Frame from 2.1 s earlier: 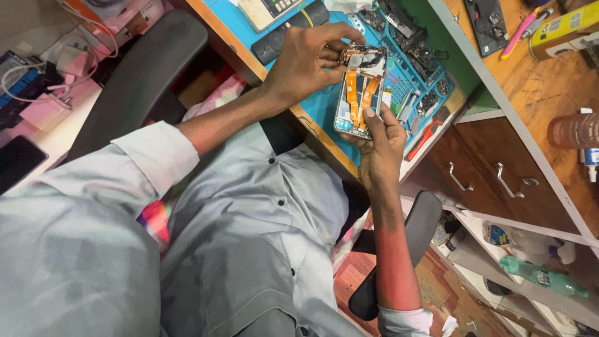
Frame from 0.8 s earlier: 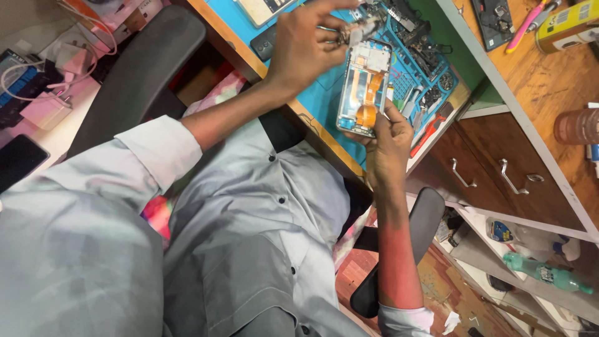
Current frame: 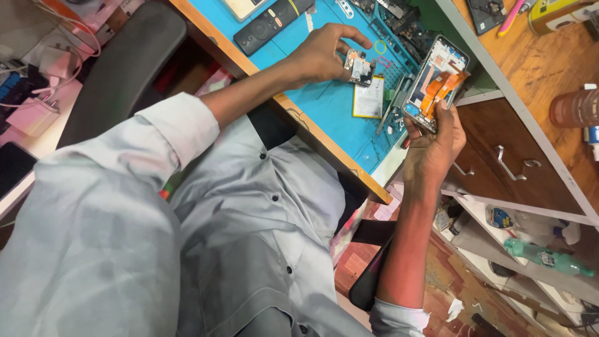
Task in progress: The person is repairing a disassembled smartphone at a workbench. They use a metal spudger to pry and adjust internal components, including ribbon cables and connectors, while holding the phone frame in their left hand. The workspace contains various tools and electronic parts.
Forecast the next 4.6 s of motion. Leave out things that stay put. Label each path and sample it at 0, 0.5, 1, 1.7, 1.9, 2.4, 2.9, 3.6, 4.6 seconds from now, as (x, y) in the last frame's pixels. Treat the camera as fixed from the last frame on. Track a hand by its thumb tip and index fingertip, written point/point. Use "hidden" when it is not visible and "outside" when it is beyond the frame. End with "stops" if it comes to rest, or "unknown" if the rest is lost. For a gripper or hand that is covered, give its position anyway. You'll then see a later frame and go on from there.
silver phone frame with copper strips: (435, 82) (431, 84) (430, 83) (425, 86) (420, 85) (408, 86) (394, 75) (335, 74) (337, 72)
small phone motherboard: (358, 67) (363, 70) (366, 68) (364, 55) (363, 48) (362, 51) (365, 54) stops
orange ribbon cable with small board: (438, 92) (434, 93) (432, 94) (427, 95) (423, 94) (411, 94) (395, 90) (341, 95) (340, 102)
left hand: (348, 81)/(365, 47) (364, 77)/(371, 50) (363, 76)/(381, 54) (360, 65)/(371, 38) (361, 67)/(374, 22) (354, 65)/(368, 26) (364, 48)/(367, 32) (316, 28)/(359, 46) (315, 30)/(359, 41)
right hand: (446, 104)/(436, 96) (442, 104)/(433, 99) (440, 103)/(430, 96) (436, 104)/(426, 99) (430, 103)/(423, 97) (419, 104)/(411, 97) (405, 98)/(395, 86) (358, 115)/(363, 106) (346, 125)/(350, 120)

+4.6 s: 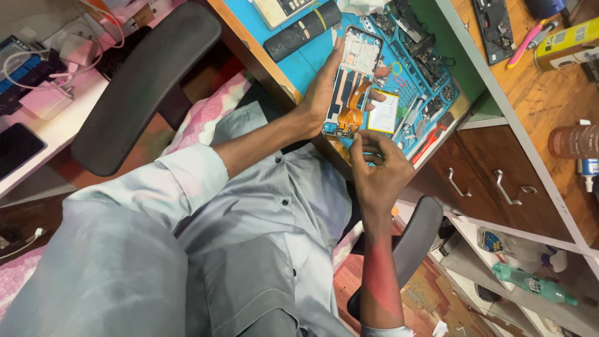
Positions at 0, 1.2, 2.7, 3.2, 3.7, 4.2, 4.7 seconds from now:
orange ribbon cable with small board: (353, 112) (352, 117) (365, 117) (360, 115) (363, 110) (360, 106) (353, 99)
left hand: (336, 40)/(377, 55) (336, 43)/(375, 56) (350, 49)/(380, 73) (346, 48)/(379, 71) (348, 46)/(380, 67) (339, 40)/(379, 66) (333, 37)/(371, 60)
right hand: (357, 136)/(362, 131) (359, 129)/(358, 129) (343, 141)/(346, 130) (350, 136)/(350, 130) (340, 140)/(348, 123) (341, 134)/(355, 126) (353, 133)/(358, 118)

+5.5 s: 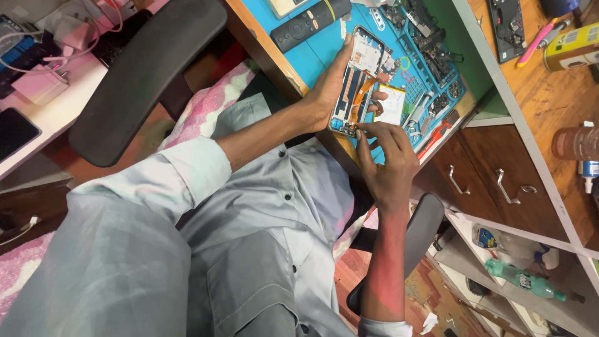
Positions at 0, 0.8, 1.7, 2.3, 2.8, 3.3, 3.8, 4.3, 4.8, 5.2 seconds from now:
orange ribbon cable with small board: (359, 103) (359, 105) (357, 106) (357, 106) (359, 106) (361, 105) (360, 106) (361, 105) (369, 111) (382, 103)
right hand: (360, 134)/(363, 126) (354, 135)/(358, 126) (355, 136)/(358, 123) (352, 136)/(357, 125) (360, 133)/(362, 125) (352, 140)/(360, 123) (356, 141)/(366, 125) (358, 135)/(361, 119) (362, 127)/(376, 100) (371, 121)/(380, 107)

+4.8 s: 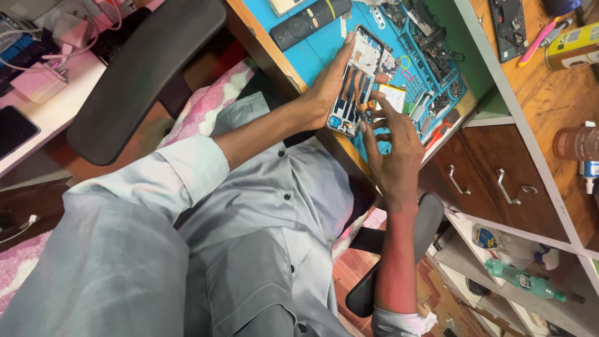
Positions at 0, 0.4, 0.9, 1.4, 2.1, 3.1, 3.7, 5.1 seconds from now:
silver phone frame with copper strips: (356, 81) (356, 82) (343, 69) (348, 74) (354, 77) (357, 81) (357, 93) (370, 102)
orange ribbon cable with small board: (368, 109) (382, 101) (423, 95) (378, 134) stops
left hand: (346, 33)/(375, 57) (348, 32)/(387, 64) (318, 27)/(366, 35) (328, 27)/(381, 45) (334, 31)/(384, 46) (342, 32)/(390, 48) (349, 39)/(391, 57) (369, 44)/(408, 79)
right hand: (361, 125)/(375, 97) (370, 119)/(379, 104) (408, 115)/(403, 96) (380, 147)/(375, 118) (374, 126)/(376, 114) (412, 279)/(362, 237) (429, 329)/(400, 275) (538, 120)/(598, 137)

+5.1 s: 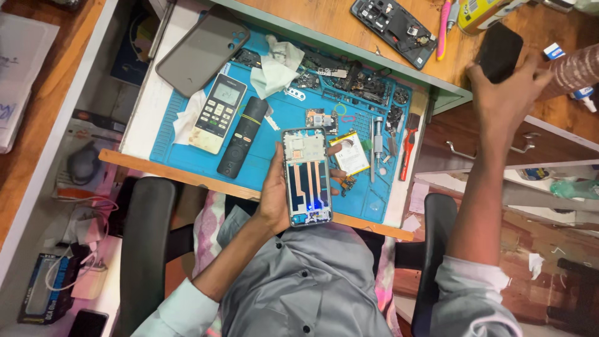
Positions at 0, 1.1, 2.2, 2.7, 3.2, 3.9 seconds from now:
silver phone frame with copper strips: (307, 177) (279, 137) (222, 101) (203, 104) (219, 112) (238, 124)
black phone chassis: (394, 29) (393, 20) (352, 44) (267, 125) (262, 119) (258, 122)
black smartphone: (499, 52) (493, 64) stops
thin metal spudger: (373, 150) (373, 150) (373, 150) (373, 150) (373, 150) (376, 136)
left hand: (275, 143)/(326, 137) (244, 105)/(293, 98) (173, 78)/(222, 54) (148, 84)/(196, 55) (168, 85)/(226, 64) (192, 97)/(250, 80)
right hand: (471, 69)/(537, 49) (399, 66)/outside (360, 98)/(390, 31) (266, 167)/(316, 120) (268, 168)/(310, 125) (372, 133)/(375, 121)

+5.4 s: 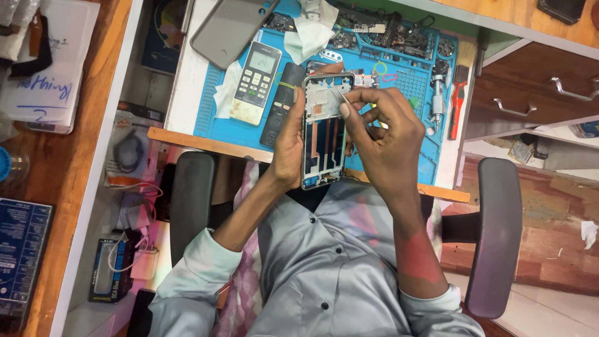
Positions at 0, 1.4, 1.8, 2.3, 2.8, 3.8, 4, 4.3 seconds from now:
silver phone frame with copper strips: (326, 131) (331, 134) (324, 135) (329, 133) (328, 135) (333, 140) stops
thin metal spudger: (343, 97) (355, 93) hidden hidden hidden (350, 105) stops
left hand: (294, 91)/(343, 87) (298, 96)/(341, 81) (292, 95)/(333, 79) (296, 88)/(340, 68) (296, 89)/(341, 71) (309, 93)/(350, 82) (311, 97)/(354, 82) (312, 96)/(355, 86)
right hand: (343, 107)/(348, 96) (352, 105)/(356, 97) (348, 105)/(352, 98) (409, 97)/(413, 85) (553, 93)/(571, 98) (345, 111)/(351, 100) stops

